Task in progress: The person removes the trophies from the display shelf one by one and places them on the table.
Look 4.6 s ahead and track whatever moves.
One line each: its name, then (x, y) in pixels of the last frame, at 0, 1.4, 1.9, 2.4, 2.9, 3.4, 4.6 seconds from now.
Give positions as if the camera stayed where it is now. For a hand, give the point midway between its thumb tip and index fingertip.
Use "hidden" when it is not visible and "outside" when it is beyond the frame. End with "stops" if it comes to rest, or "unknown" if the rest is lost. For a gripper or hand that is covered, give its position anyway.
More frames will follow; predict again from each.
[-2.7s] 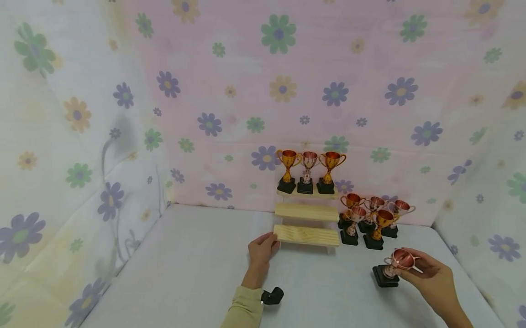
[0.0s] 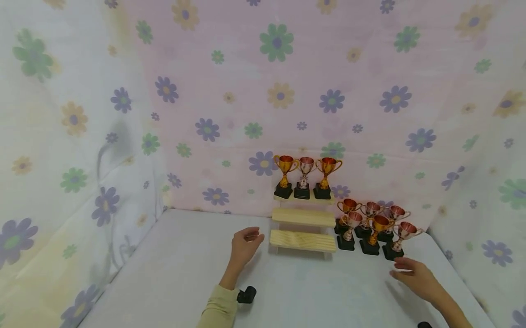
gold trophy with black base: (284, 177) (286, 178) (268, 187) (256, 206) (258, 207) (258, 207) (260, 204)
left hand: (257, 230) (284, 163) (263, 175) (253, 196) (253, 197) (253, 199) (246, 197)

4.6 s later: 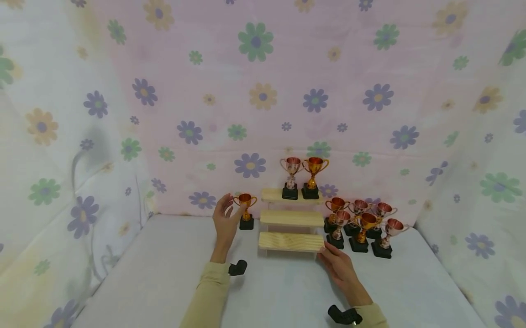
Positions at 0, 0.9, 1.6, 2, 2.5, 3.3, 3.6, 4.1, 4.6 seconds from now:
rose-pink trophy with black base: (292, 178) (292, 178) (291, 178) (282, 187) (239, 212) (221, 213) (222, 211) stops
left hand: (233, 200) (288, 163) (291, 165) (279, 176) (236, 200) (219, 202) (219, 201) (219, 202) (210, 207)

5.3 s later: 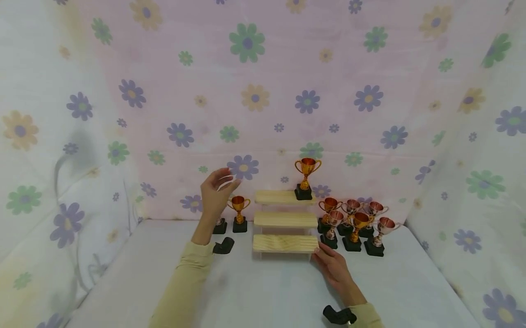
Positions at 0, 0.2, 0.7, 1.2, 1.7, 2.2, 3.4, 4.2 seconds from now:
gold trophy with black base: (306, 179) (306, 179) (306, 178) (306, 179) (307, 179) (286, 204) (193, 224) (193, 216)
left hand: (230, 176) (262, 170) (299, 164) (306, 163) (305, 164) (284, 190) (190, 213) (187, 204)

